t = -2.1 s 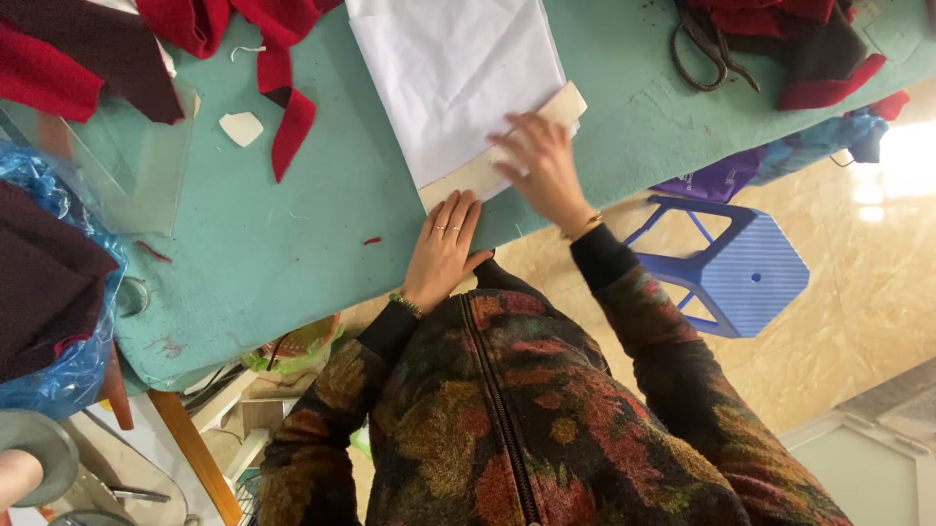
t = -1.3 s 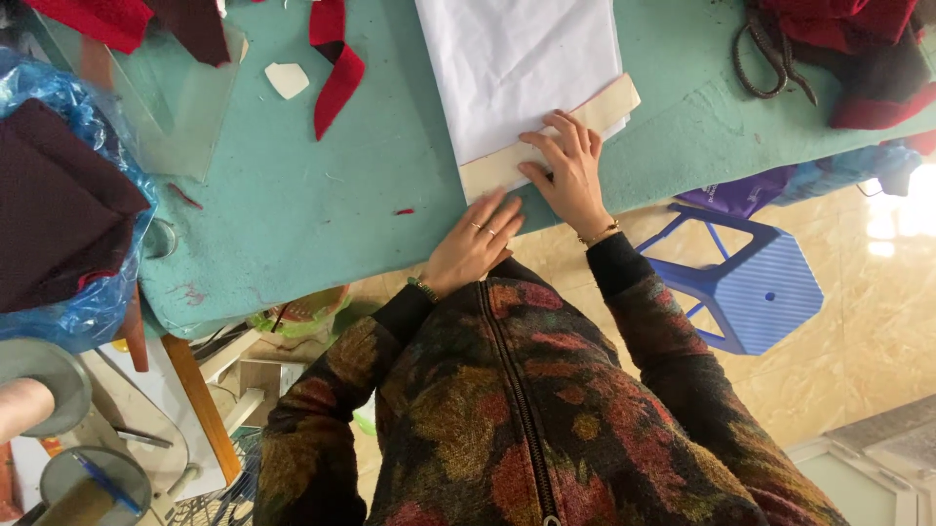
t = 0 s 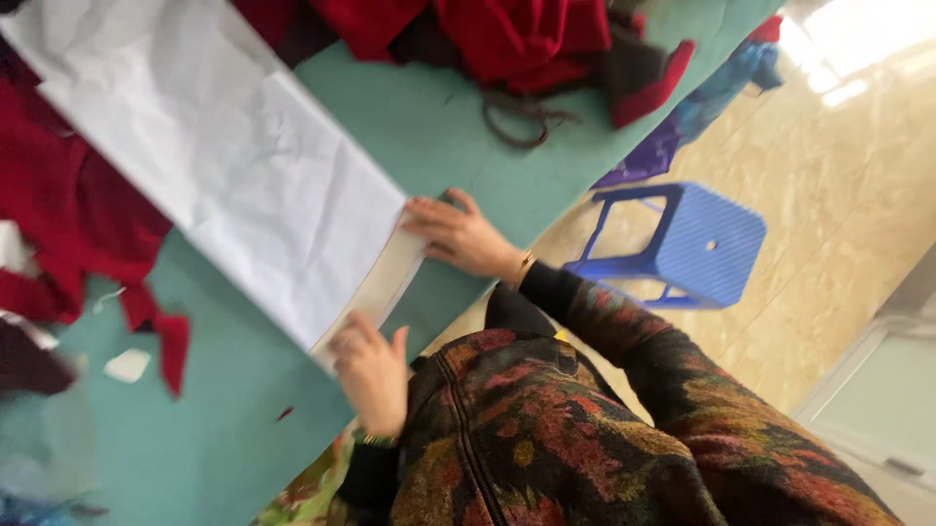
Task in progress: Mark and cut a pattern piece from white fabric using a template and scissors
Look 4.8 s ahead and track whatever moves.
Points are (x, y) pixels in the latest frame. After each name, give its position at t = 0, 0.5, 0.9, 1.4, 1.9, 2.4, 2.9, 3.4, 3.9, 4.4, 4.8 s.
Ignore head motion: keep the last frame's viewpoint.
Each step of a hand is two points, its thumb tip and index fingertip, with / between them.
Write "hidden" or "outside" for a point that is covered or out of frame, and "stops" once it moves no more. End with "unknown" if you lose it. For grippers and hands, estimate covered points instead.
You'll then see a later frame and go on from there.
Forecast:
left hand: (405, 331)/(351, 322) (371, 292)/(346, 335) (378, 276)/(339, 330) (383, 270)/(329, 342) (390, 251)/(330, 340) (393, 252)/(334, 341) (392, 244)/(335, 333) (397, 234)/(333, 326) (392, 248)/(340, 323) (402, 357)/(372, 380) (481, 488)/(467, 497)
right hand: (418, 253)/(405, 229) (461, 252)/(426, 229) (513, 205)/(486, 180) outside outside outside outside outside (455, 103)/(431, 99) (442, 363)/(415, 373) (394, 525)/outside

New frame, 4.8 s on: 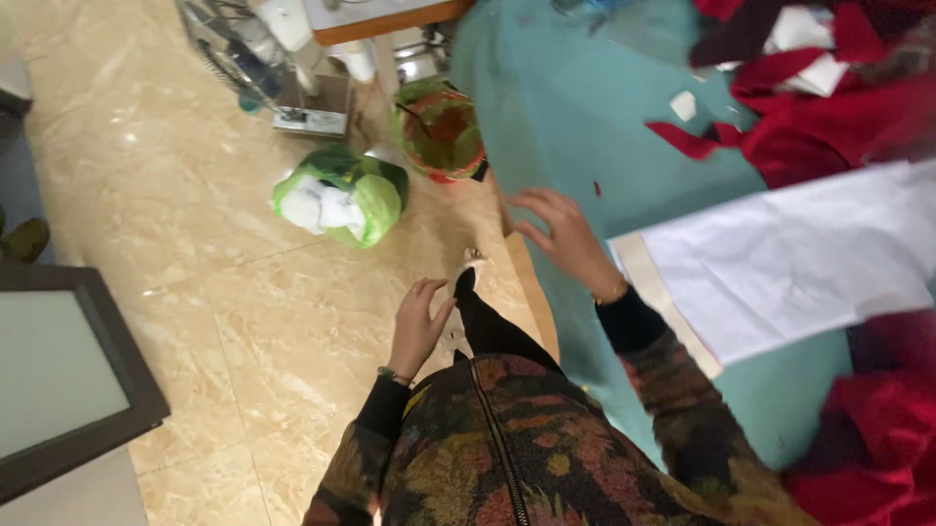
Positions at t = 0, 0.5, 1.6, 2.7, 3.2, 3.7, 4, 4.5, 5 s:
beige curved template strip: (664, 307) (664, 307) (664, 307) (671, 312) (652, 313) stops
blue pen: hidden outside outside (624, 353) (595, 367) (622, 296) (635, 262) (630, 260) (675, 310)
left hand: (455, 297)/(447, 280) (395, 235)/(388, 225) (391, 121)/(396, 109) (632, 284)/(647, 302) (612, 273)/(658, 328) (600, 263)/(664, 346) (603, 272)/(660, 345) (598, 268)/(656, 347) (599, 254)/(658, 347)
right hand: (518, 226)/(509, 203) outside outside (628, 355)/(620, 350) (604, 369)/(598, 364) (618, 296)/(620, 300) (632, 258)/(631, 261) (626, 261)/(625, 262) (673, 313)/(671, 313)

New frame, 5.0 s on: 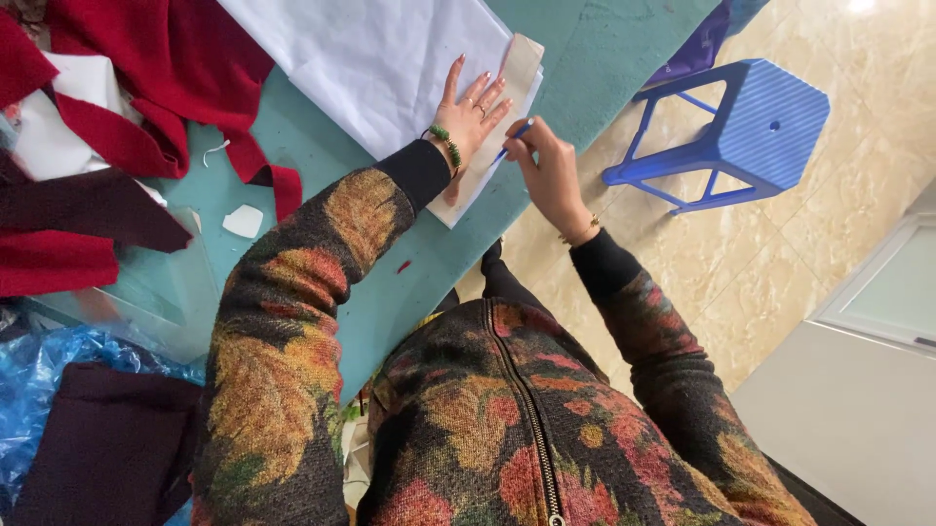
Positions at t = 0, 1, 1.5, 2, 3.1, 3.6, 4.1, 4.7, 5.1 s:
blue pen: (512, 142) (520, 167) (535, 123) (518, 151) (521, 146) (576, 43) (559, 86) (556, 71) (526, 153)
left hand: (445, 207)/(514, 101) (441, 208)/(512, 103) (443, 211)/(513, 102) (446, 212)/(513, 103) (458, 181)/(513, 102) (441, 206)/(511, 104) (458, 154)/(507, 103) (456, 120)/(511, 105) (450, 145)/(510, 105)
right hand: (512, 139)/(513, 142) (521, 156)/(514, 158) (535, 119)/(533, 123) (517, 151)/(518, 155) (521, 143)/(520, 146) (570, 40)/(570, 44) (559, 81)/(557, 84) (556, 66)/(553, 70) (509, 175)/(503, 185)

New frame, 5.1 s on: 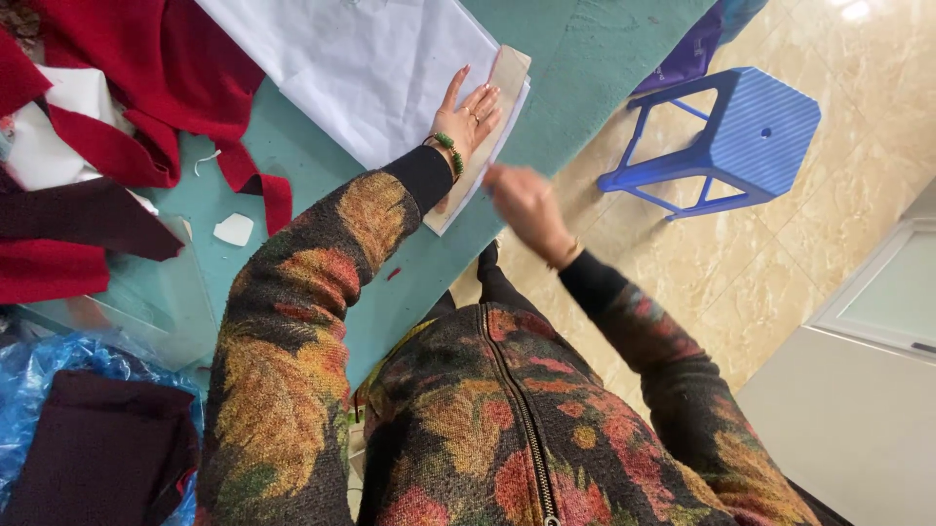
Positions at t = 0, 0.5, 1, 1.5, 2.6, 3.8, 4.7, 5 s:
blue pen: (512, 155) (477, 252) (517, 95) (524, 94) (438, 156) (434, 169) (471, 112) (463, 130)
left hand: (440, 148)/(500, 109) (435, 202)/(500, 109) (445, 201)/(504, 107) (491, 159)/(495, 138) (543, 161)/(486, 146) (541, 169)/(486, 147) (544, 170)/(485, 135) (543, 169)/(485, 137)
right hand: (496, 177)/(490, 187) (459, 240)/(457, 245) (517, 97)/(510, 82) (522, 101)/(513, 85) (440, 152)/(432, 162) (436, 167)/(430, 173) (471, 111)/(464, 115) (463, 130)/(455, 134)

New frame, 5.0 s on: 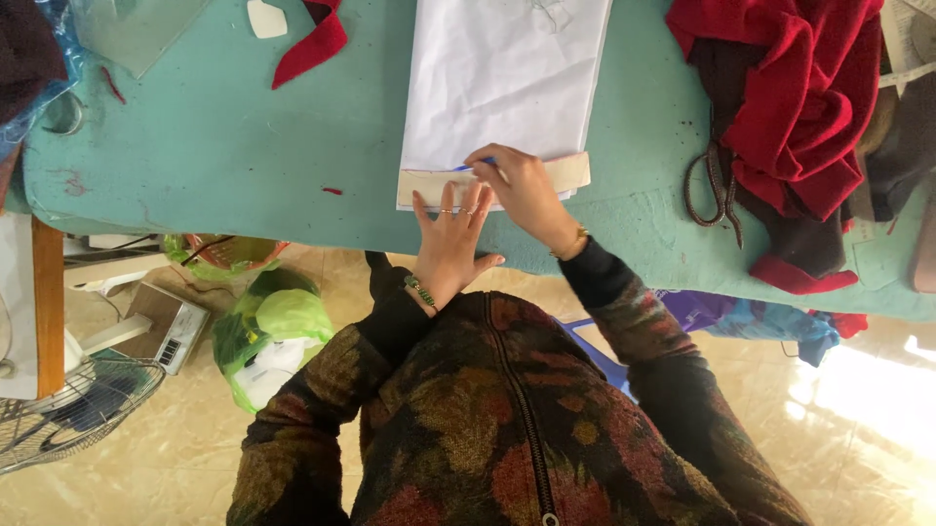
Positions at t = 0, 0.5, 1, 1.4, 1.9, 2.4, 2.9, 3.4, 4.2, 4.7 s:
beige curved template strip: (494, 186) (496, 185) (492, 184) (492, 185) (492, 184) (476, 169) (303, 112) stops
blue pen: (475, 165) (613, 147) (574, 155) (554, 160) (642, 144) (588, 167) (292, 159) outside outside hidden
left hand: (500, 259)/(490, 192) (500, 258)/(491, 189) (531, 234)/(509, 181) (535, 234)/(531, 179) (520, 212)/(521, 171) (477, 157)/(459, 158) (290, 167)/(304, 162) outside (56, 267)/(50, 276) (400, 223)/(397, 214)
right hand: (475, 166)/(468, 162) (610, 148)/(603, 146) (575, 153)/(565, 152) (555, 157)/(546, 157) (642, 142)/(631, 142) (607, 164)/(588, 163) (338, 177)/(315, 167) (151, 280)/(92, 271) (275, 225)/(243, 203) (598, 215)/(617, 190)

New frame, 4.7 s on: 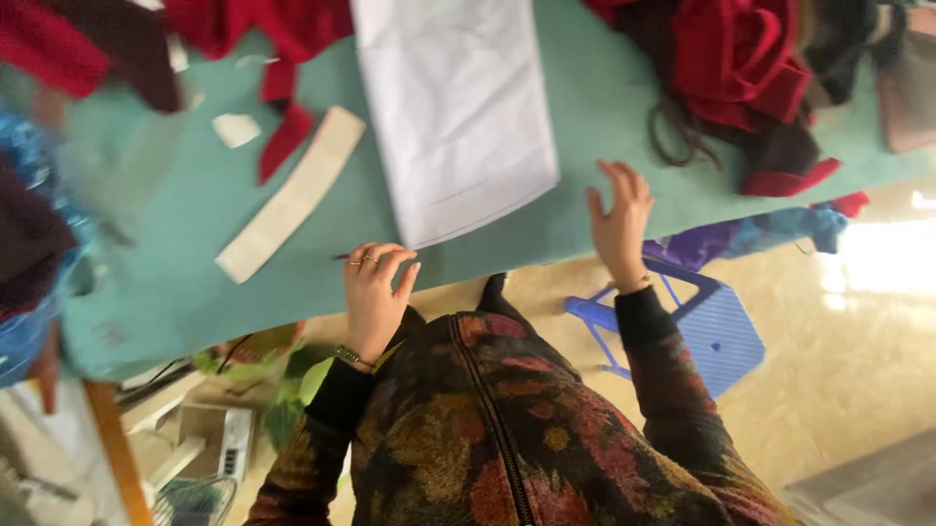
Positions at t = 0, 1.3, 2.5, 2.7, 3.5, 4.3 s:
large tailor's scissors: (679, 131) (700, 108) (620, 130) (617, 137) (608, 142) (596, 151)
folded white fabric: (461, 114) (461, 114) (477, 96) stops
left hand: (417, 263)/(412, 257) (531, 220)/(534, 223) (548, 182)/(552, 182) stops
right hand: (588, 191)/(597, 163) (726, 168)/(682, 162) (655, 104)/(615, 140) (654, 114)/(606, 144) (640, 134)/(596, 144) (620, 144)/(607, 159)

